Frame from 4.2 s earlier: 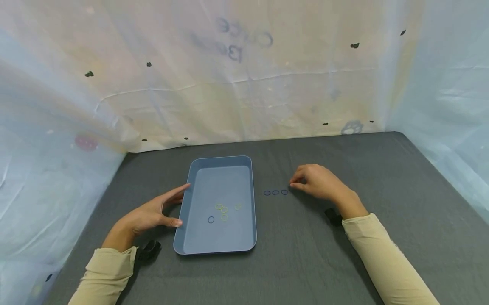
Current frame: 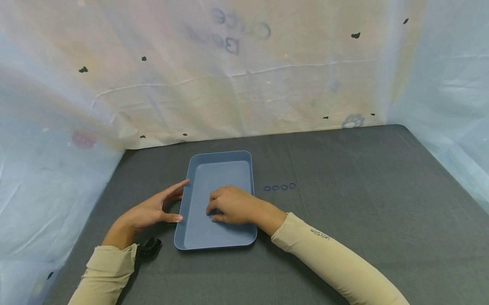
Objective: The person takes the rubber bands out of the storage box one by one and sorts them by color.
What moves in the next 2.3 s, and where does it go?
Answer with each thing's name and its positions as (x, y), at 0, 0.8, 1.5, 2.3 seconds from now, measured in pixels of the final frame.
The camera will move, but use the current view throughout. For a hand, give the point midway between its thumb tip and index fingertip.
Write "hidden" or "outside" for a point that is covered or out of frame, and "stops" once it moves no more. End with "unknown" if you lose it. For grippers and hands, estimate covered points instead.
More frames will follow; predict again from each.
blue rubber band: (212, 215) (212, 217) (218, 217) (236, 210)
right hand: (206, 219) (208, 221) (216, 218) (235, 211)

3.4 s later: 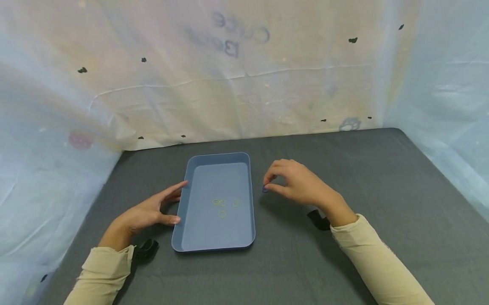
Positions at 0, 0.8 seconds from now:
blue rubber band: (264, 189) (276, 181)
right hand: (263, 190) (275, 182)

